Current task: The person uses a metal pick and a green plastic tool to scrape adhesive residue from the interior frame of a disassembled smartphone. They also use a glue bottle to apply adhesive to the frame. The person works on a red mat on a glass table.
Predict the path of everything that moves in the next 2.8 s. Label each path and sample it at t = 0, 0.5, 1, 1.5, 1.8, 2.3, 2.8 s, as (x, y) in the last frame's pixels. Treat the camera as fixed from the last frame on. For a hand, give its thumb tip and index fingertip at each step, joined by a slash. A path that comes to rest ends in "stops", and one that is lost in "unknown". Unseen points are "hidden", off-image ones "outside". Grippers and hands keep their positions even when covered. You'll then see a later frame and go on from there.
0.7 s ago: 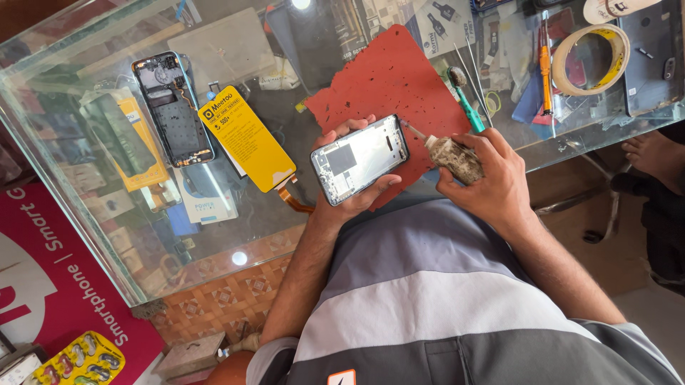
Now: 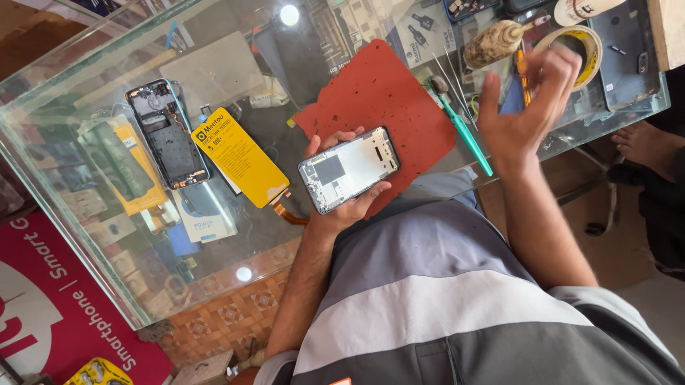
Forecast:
silver smartphone frame: (349, 169) (350, 169) (355, 176) stops
thin metal pick: (456, 92) (451, 93) (447, 101) (408, 154) (409, 154) (405, 154) (403, 152)
left hand: (388, 188)/(321, 134) (388, 188)/(319, 130) (393, 193)/(327, 140) (397, 194)/(338, 146) (397, 194)/(342, 147) (389, 184)/(366, 148) (386, 185)/(365, 149)
right hand: (483, 81)/(514, 60) (476, 107)/(481, 100) (455, 125)/(465, 119) (421, 167)/(416, 153) (422, 170)/(413, 153) (419, 178)/(409, 151) (416, 173)/(404, 148)

